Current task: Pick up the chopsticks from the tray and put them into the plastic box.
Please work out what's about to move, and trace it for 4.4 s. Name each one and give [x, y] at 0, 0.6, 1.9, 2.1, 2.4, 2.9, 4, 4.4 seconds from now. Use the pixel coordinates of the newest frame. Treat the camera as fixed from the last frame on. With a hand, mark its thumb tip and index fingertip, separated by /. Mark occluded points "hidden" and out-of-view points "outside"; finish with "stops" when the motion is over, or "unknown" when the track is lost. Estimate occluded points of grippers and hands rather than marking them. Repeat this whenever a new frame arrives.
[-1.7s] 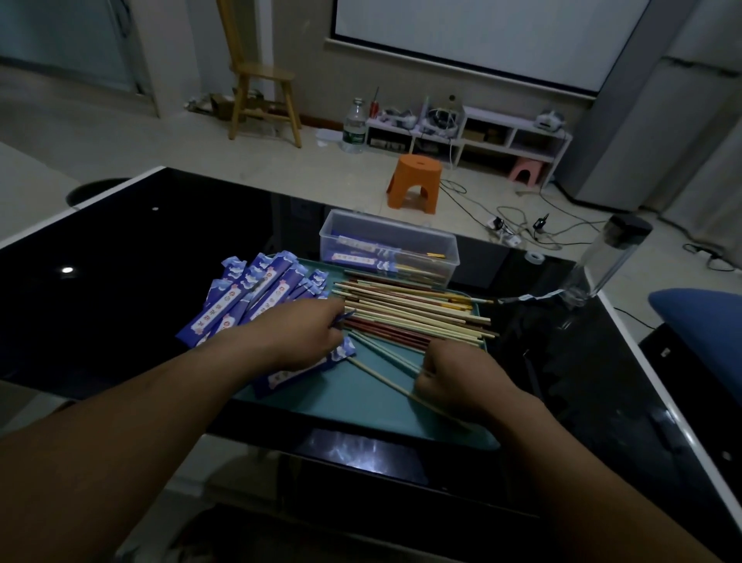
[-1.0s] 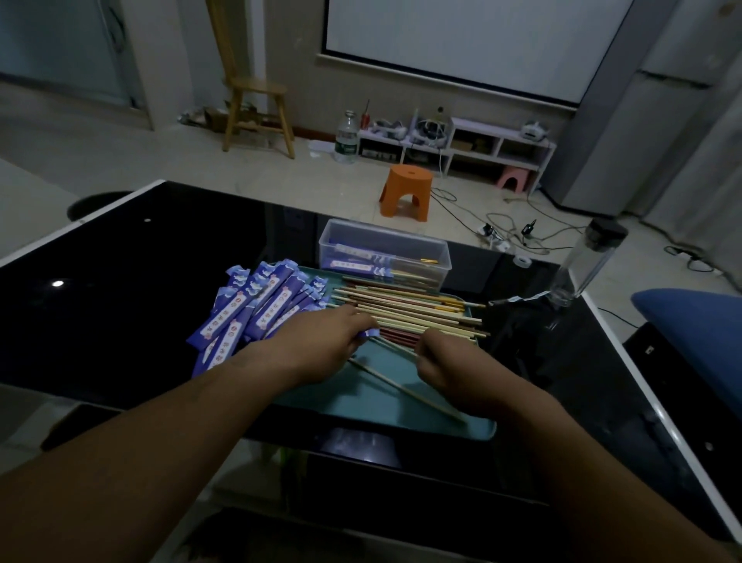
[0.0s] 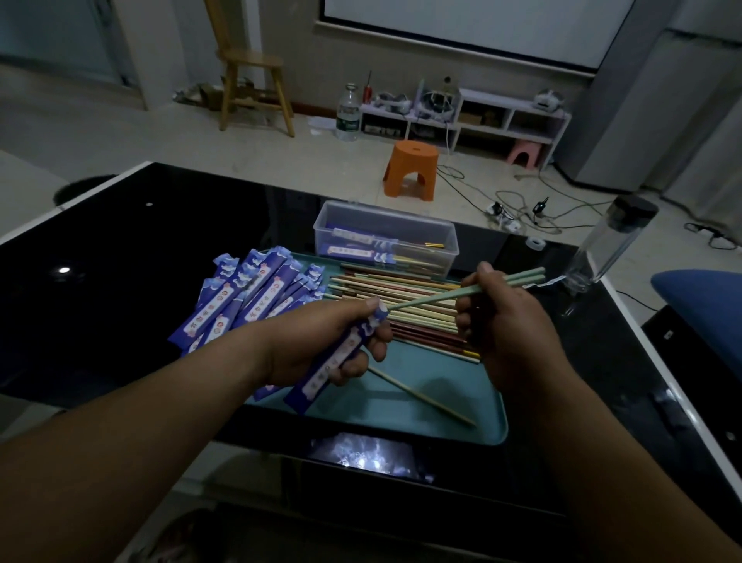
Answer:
pale green chopstick pair: [464, 291] [424, 312] [409, 312] [405, 284] [419, 226] [395, 254] stops
blue paper chopstick sleeve: [336, 358] [330, 370] [384, 308] [379, 279] [398, 221] [360, 243] stops
light wooden chopstick pair: [417, 395] [417, 395] [417, 395] [417, 395] [417, 395] [417, 395] [417, 395] [416, 372]
blue paper chopstick sleeve: [268, 391] [268, 391] [268, 391] [268, 391] [268, 391] [268, 391] [381, 356] [378, 356]
left hand: [379, 299]/[386, 337] [388, 306]/[380, 359] [358, 288]/[349, 309] [331, 249]/[329, 253] [322, 243]/[325, 249] [329, 265]/[329, 264] [363, 352]/[357, 342] [370, 359]/[367, 336]
right hand: [480, 266]/[462, 284] [451, 278]/[440, 301] [435, 301]/[426, 307] [435, 289]/[429, 292] [440, 232]/[432, 231] [421, 252]/[414, 260] [437, 356]/[441, 348] [411, 384]/[421, 366]

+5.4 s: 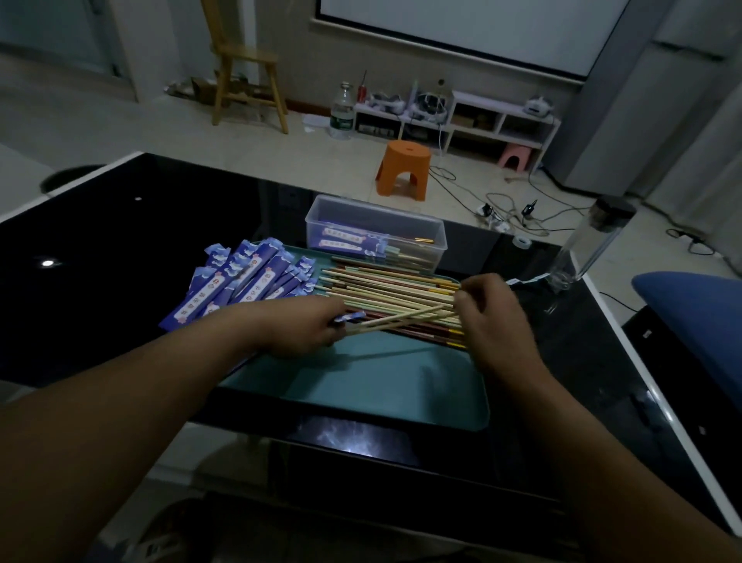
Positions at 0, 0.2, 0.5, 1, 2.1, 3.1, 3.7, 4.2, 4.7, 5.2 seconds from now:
light wooden chopstick pair: [400, 319] [391, 316] [394, 319] [420, 309] [472, 276] [432, 292] [388, 324] [396, 300] [393, 299] [397, 214]
blue paper chopstick sleeve: [344, 318] [341, 315] [353, 314] [338, 295] [358, 294] [376, 304] [365, 327] [361, 298] [358, 294] [364, 208]
left hand: [344, 329]/[333, 330] [347, 331]/[340, 338] [368, 329]/[363, 339] [356, 303]/[355, 319] [372, 299]/[359, 300] [384, 310]/[376, 310] [367, 321]/[365, 328] [339, 269]/[332, 282] [335, 266]/[330, 286] [290, 225]/[293, 231]
right hand: [458, 294]/[460, 291] [438, 312]/[438, 319] [405, 302]/[392, 312] [428, 296]/[419, 304] [468, 265]/[456, 272] [413, 287]/[402, 297] [441, 291]/[435, 295] [450, 293]/[444, 301] [444, 301]/[436, 302] [439, 222]/[425, 221]

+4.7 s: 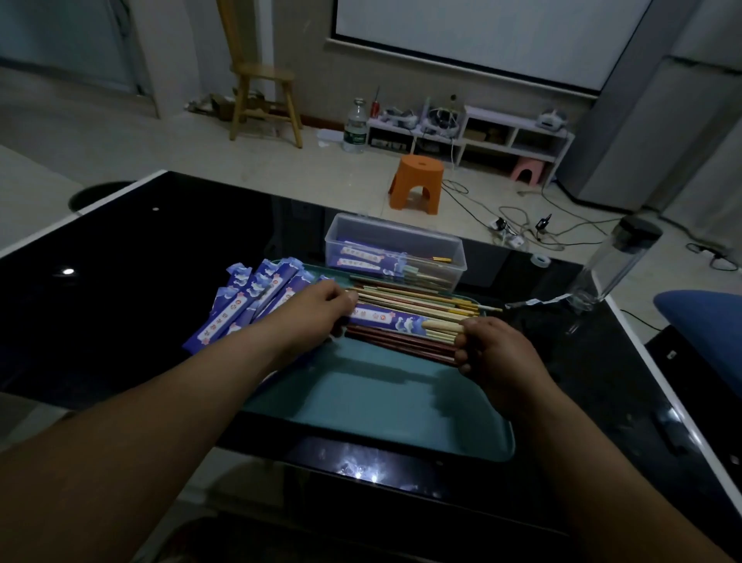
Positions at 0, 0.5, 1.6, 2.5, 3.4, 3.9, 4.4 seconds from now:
light wooden chopstick pair: [415, 324] [417, 236] [415, 261] stops
blue paper chopstick sleeve: [380, 318] [384, 230] [376, 250] stops
dark red gold-ended chopstick pair: [406, 347] [406, 347] [414, 353] [417, 349] [405, 323] [404, 342] [414, 294]
blue paper chopstick sleeve: hidden [284, 363] [320, 342] [335, 323] [312, 332] [318, 339] [322, 343]
left hand: [357, 290]/[352, 309] [313, 248]/[316, 254] [314, 341]/[312, 333] [334, 321]/[324, 321] [355, 277]/[347, 288] [350, 286]/[361, 303] [332, 285]/[348, 296]
right hand: [466, 326]/[458, 327] [459, 243]/[445, 242] [445, 349]/[441, 344] [429, 359]/[434, 355] [400, 326]/[418, 360] [396, 344]/[419, 371] [409, 312]/[412, 334]

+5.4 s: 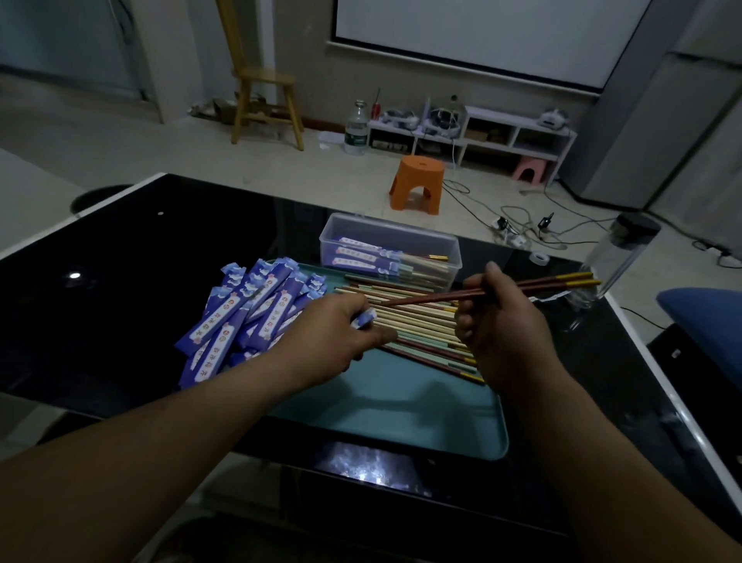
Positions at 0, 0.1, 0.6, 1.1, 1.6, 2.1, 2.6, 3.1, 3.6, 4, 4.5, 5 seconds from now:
dark red gold-ended chopstick pair: [485, 291] [480, 292] [449, 306] [414, 322] [405, 329] [413, 309] [407, 305] [407, 237] [397, 250] stops
blue paper chopstick sleeve: [359, 320] [361, 321] [373, 338] [339, 369] [383, 334] [380, 309] [369, 304] [377, 234] [367, 242] stops
pale green chopstick pair: hidden hidden hidden hidden hidden [405, 349] [405, 349] [405, 349] [405, 349] [405, 349] [414, 354] [409, 371]
dark red gold-ended chopstick pair: [429, 362] [429, 362] [429, 362] [429, 362] [429, 362] [429, 362] [429, 362] [429, 362] [429, 362] [429, 362] [429, 362] [409, 387]
left hand: [392, 329]/[358, 331] [392, 331]/[361, 332] [407, 351]/[375, 344] [383, 338]/[384, 342] [386, 331]/[385, 332] [360, 290]/[355, 310] [341, 275]/[340, 283] [303, 244]/[307, 251] [291, 244]/[297, 249] [313, 317]/[318, 315] [361, 342]/[361, 332] [373, 349]/[374, 343]
right hand: [488, 267]/[464, 286] [479, 266]/[454, 287] [434, 286]/[419, 309] [454, 276]/[431, 299] [456, 288]/[445, 307] [488, 286]/[474, 301] [472, 298]/[463, 305] [457, 232]/[446, 238] [461, 247]/[456, 250] [432, 344]/[425, 349] [432, 354]/[431, 356] [407, 377]/[418, 371]

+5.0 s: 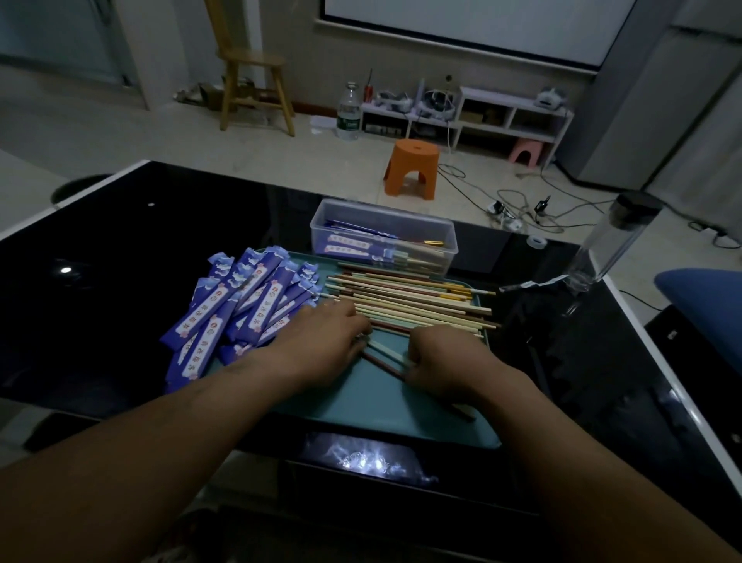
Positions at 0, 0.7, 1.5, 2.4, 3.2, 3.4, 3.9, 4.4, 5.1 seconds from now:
pale green chopstick pair: [405, 360] [392, 320] [378, 321] [430, 297] [467, 276] [463, 276] [410, 307] [393, 316] [404, 307]
blue paper chopstick sleeve: hidden hidden hidden [327, 295] [355, 311] [358, 308] [383, 315] [382, 317] [377, 305]
dark red gold-ended chopstick pair: [403, 378] [393, 396] stops
left hand: [367, 339]/[368, 332] [356, 319]/[345, 329] [370, 318]/[365, 343] [321, 303]/[307, 301] [372, 326]/[346, 328] [377, 321]/[358, 327] [391, 326]/[375, 336] [387, 320]/[369, 329] [352, 286]/[343, 307]
right hand: [403, 366]/[414, 360] [416, 315]/[416, 331] [398, 293]/[381, 313] [456, 270]/[434, 286] [505, 249]/[478, 264] [499, 250]/[472, 266] [429, 275]/[424, 294] [402, 295]/[400, 312] [427, 294]/[412, 309]

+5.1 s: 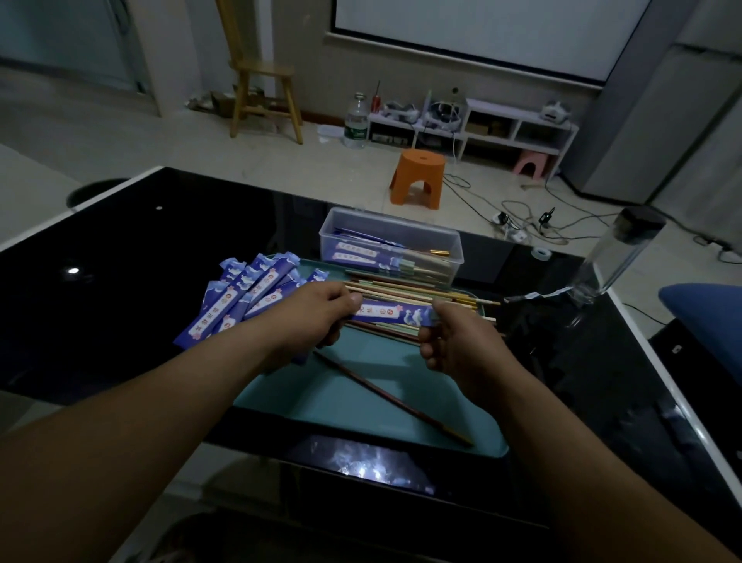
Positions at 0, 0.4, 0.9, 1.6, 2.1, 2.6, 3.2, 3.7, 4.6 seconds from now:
pale green chopstick pair: [412, 315] [422, 293] [405, 232] [399, 253] stops
blue paper chopstick sleeve: [385, 312] [399, 287] [386, 233] [372, 245] stops
dark red gold-ended chopstick pair: [393, 397] [393, 397] [393, 397] [393, 397] [419, 375] [412, 368] [416, 329] [454, 320] [459, 315]
blue paper chopstick sleeve: hidden [301, 336] [301, 336] hidden hidden hidden hidden [306, 335] [351, 333]
left hand: [361, 293]/[352, 313] [305, 227]/[309, 233] [296, 226]/[304, 231] [355, 368]/[360, 353] [361, 364]/[360, 355] [349, 354]/[343, 348] [339, 318]/[339, 345] [289, 318]/[281, 301] [369, 347]/[350, 335]
right hand: [433, 303]/[419, 317] [449, 296]/[445, 297] [428, 225]/[421, 232] [454, 351]/[443, 343] [447, 354]/[445, 352] [423, 342]/[421, 350] [421, 306]/[400, 322] [449, 298]/[426, 315] [438, 303]/[426, 323]

